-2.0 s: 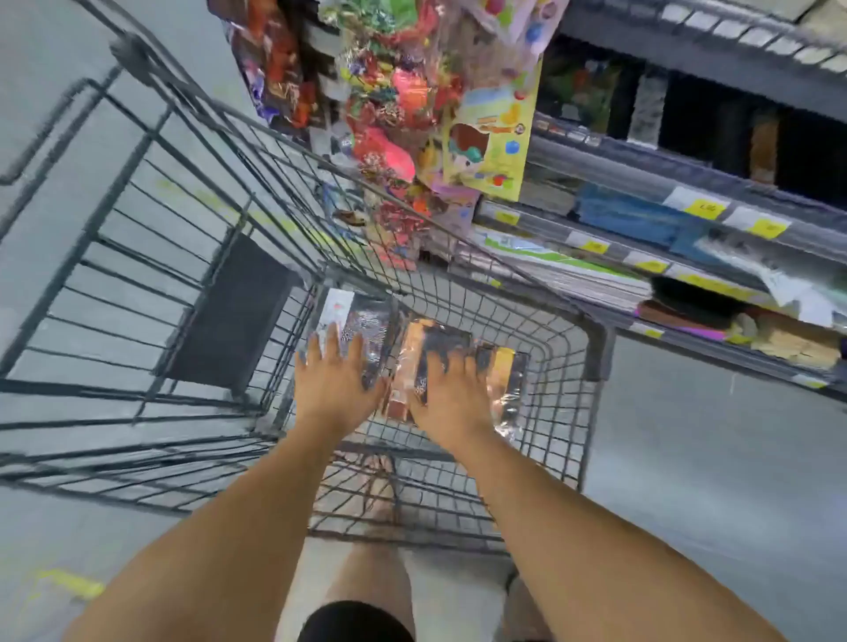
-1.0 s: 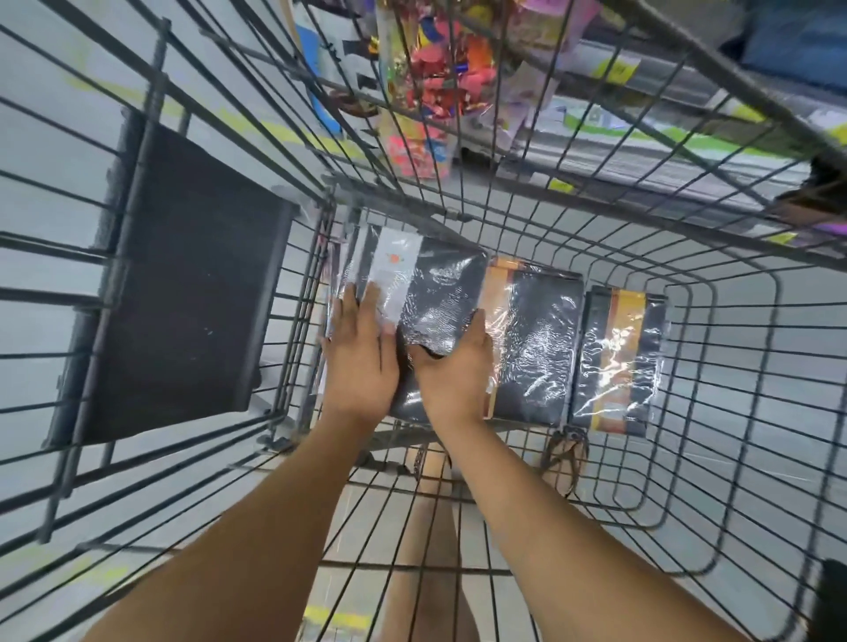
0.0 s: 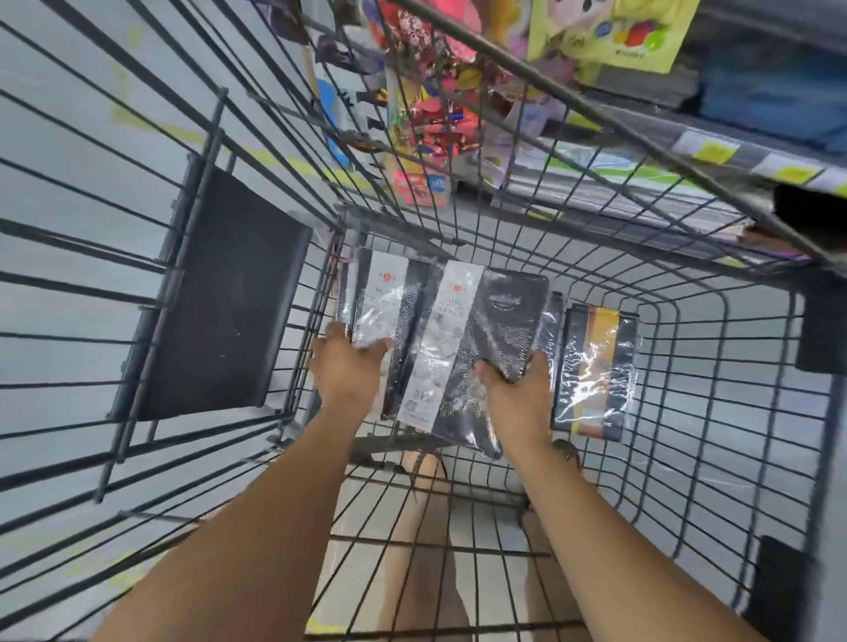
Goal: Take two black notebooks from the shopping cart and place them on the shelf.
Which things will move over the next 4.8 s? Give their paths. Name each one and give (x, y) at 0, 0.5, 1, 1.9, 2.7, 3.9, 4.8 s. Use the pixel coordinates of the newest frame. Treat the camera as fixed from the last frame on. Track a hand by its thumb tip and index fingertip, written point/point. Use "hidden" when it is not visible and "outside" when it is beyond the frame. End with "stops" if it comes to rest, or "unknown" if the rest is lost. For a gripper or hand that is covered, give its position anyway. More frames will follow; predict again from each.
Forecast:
black notebook with white label: (472, 357) (529, 386) outside outside outside outside hidden
black notebook with white label: (388, 331) (404, 356) (664, 426) outside outside outside outside
left hand: (389, 337)/(339, 326) (371, 335)/(348, 322) (666, 420)/(573, 387) outside outside outside outside
right hand: (479, 362)/(516, 347) (545, 382)/(568, 365) outside outside outside outside outside

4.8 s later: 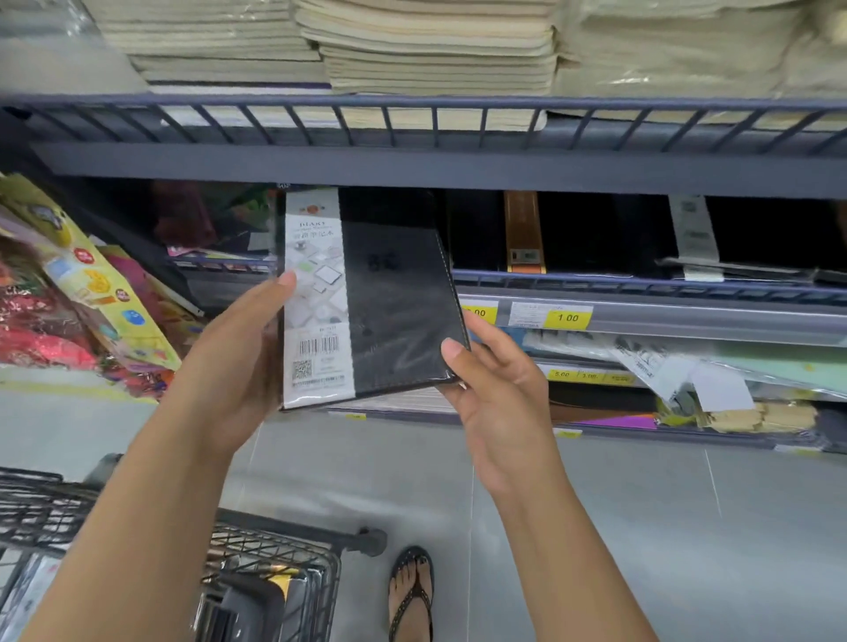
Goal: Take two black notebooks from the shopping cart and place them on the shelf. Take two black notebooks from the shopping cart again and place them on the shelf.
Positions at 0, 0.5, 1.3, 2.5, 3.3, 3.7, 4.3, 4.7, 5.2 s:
black notebook with white label: (371, 298) (386, 266) (383, 245) (382, 233) stops
black notebook with white label: outside outside outside outside outside outside outside outside (140, 624)
left hand: (299, 282)/(329, 280) (345, 319)/(329, 290) (341, 298)/(313, 265) outside outside outside/(18, 615) outside outside outside/(1, 641)
right hand: (440, 349)/(455, 311) (407, 329)/(452, 283) (405, 293)/(450, 248) outside outside outside/(109, 638) outside outside outside/(183, 622)

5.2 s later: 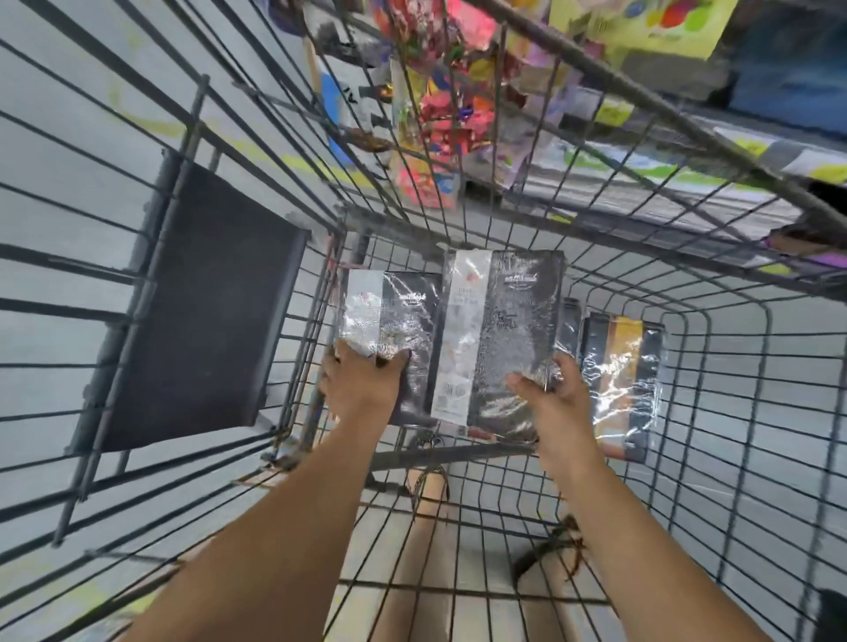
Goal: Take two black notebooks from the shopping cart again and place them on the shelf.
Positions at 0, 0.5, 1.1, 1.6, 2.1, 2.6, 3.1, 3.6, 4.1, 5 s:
black notebook with white label: (496, 344) (495, 349) (726, 429) outside outside outside outside outside outside hidden
black notebook with white label: (388, 340) (404, 349) (574, 542) hidden hidden outside outside outside outside outside
left hand: (406, 348)/(335, 343) (403, 356)/(355, 343) (459, 438)/(400, 454) outside outside outside outside outside outside outside
right hand: (506, 377)/(546, 347) (508, 381)/(548, 345) (807, 501)/(820, 395) outside outside outside outside outside outside outside

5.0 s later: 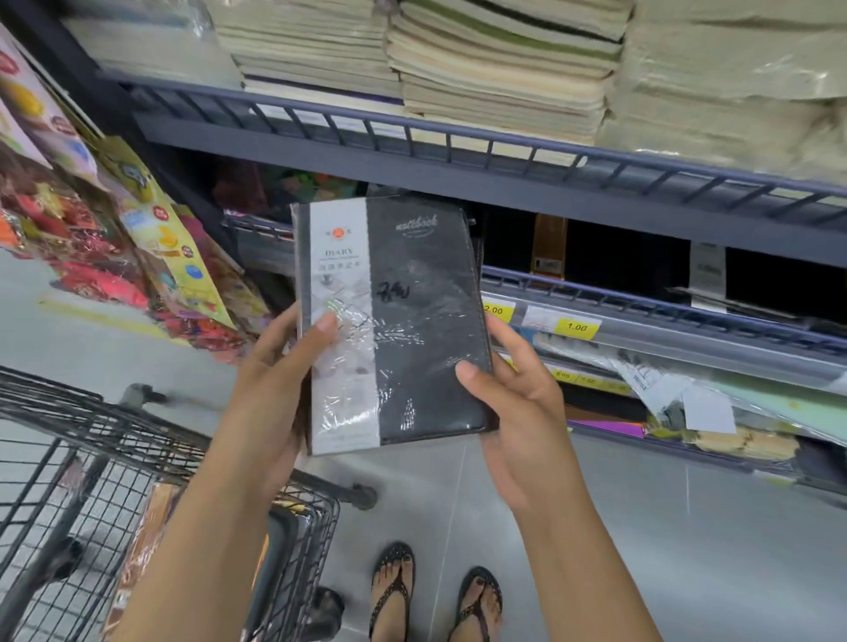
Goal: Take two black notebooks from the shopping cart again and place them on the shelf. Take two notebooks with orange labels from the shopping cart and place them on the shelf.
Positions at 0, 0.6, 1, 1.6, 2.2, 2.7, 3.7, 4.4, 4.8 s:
black notebook with white label: (393, 322) (413, 269) (402, 249) (411, 240) (415, 231) stops
black notebook with orange label: hidden hidden hidden hidden outside (128, 606) (187, 555) (214, 587) (156, 602)
black notebook with orange label: hidden hidden hidden hidden hidden hidden hidden (164, 548) (131, 570)
left hand: (336, 322)/(340, 299) (400, 330)/(355, 271) (384, 298)/(326, 238) (394, 271)/(346, 225) (352, 476)/(316, 404) outside/(92, 584) (150, 601)/(149, 523) (150, 574)/(141, 520) (120, 579)/(127, 538)
right hand: (456, 373)/(471, 317) (455, 297)/(491, 254) (430, 294)/(480, 244) (448, 264)/(491, 239) (384, 499)/(437, 439) outside (180, 577)/(217, 570) (218, 601)/(258, 589) outside/(213, 577)

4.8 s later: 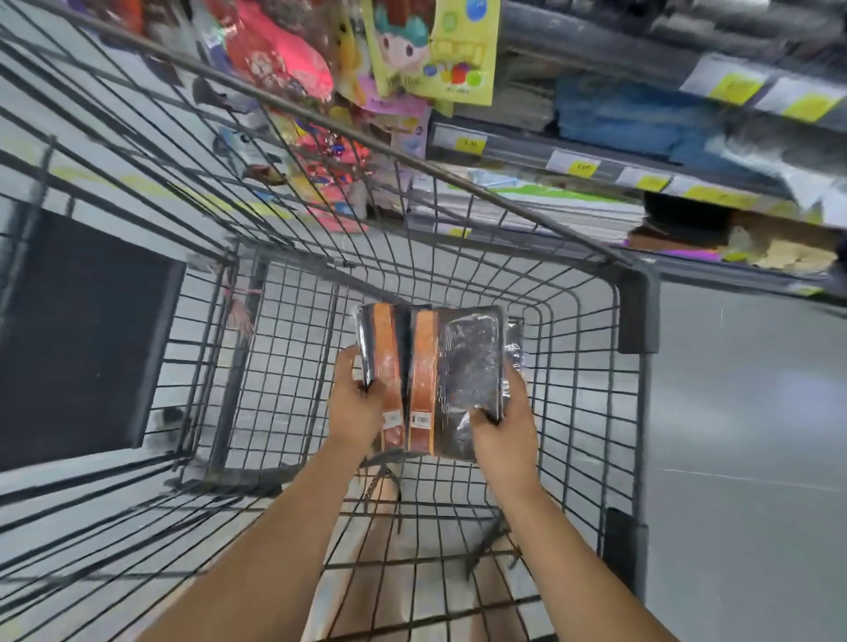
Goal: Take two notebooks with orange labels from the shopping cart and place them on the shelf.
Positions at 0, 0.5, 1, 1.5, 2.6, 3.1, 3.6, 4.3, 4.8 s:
black notebook with orange label: (457, 381) (524, 374) outside outside outside outside outside hidden hidden
black notebook with orange label: (384, 375) (353, 373) (643, 401) (734, 283) (781, 177) (801, 189) outside outside outside
left hand: (378, 383)/(366, 350) (318, 370)/(277, 332) (635, 444)/(585, 400) (747, 292)/(711, 281) (769, 168)/(768, 167) (803, 178)/(784, 175) outside outside outside
right hand: (471, 414)/(498, 358) (557, 407)/(570, 367) outside outside outside outside outside outside outside

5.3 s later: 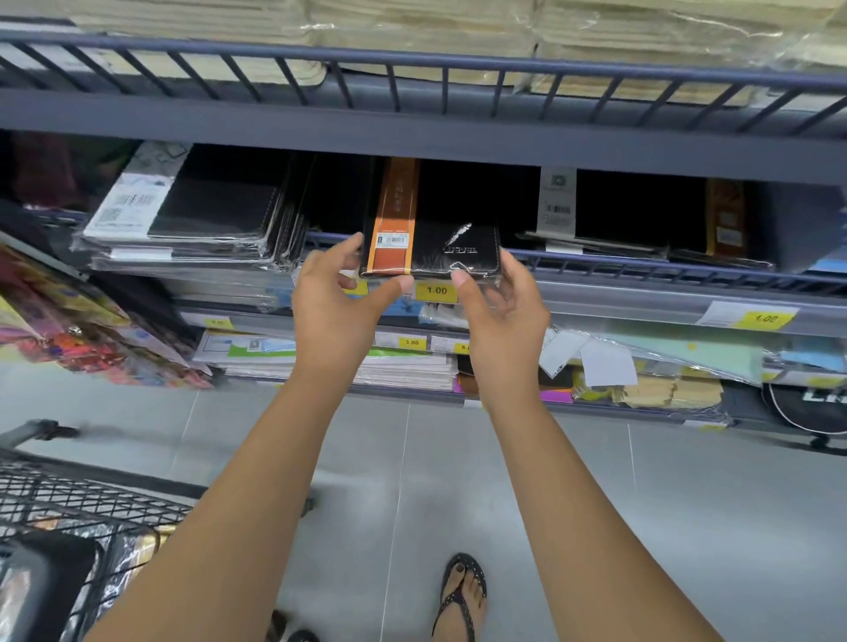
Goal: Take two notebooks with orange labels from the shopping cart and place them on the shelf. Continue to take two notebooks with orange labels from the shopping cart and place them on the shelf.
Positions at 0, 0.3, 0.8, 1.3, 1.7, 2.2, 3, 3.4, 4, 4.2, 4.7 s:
black notebook with orange label: (19, 613) (19, 613) (19, 613) (19, 613) (19, 613) (40, 602) (9, 636) outside outside outside outside
black notebook with orange label: hidden hidden hidden hidden hidden hidden outside (43, 606) outside outside outside
left hand: (411, 275)/(371, 231) (386, 294)/(339, 251) (28, 596)/(38, 482) outside outside (16, 624)/(14, 568) outside (33, 615)/(37, 573) outside outside outside
right hand: (458, 270)/(487, 248) (442, 311)/(495, 288) outside/(123, 547) outside outside/(50, 612) outside/(99, 604) outside/(29, 631) outside outside outside outside

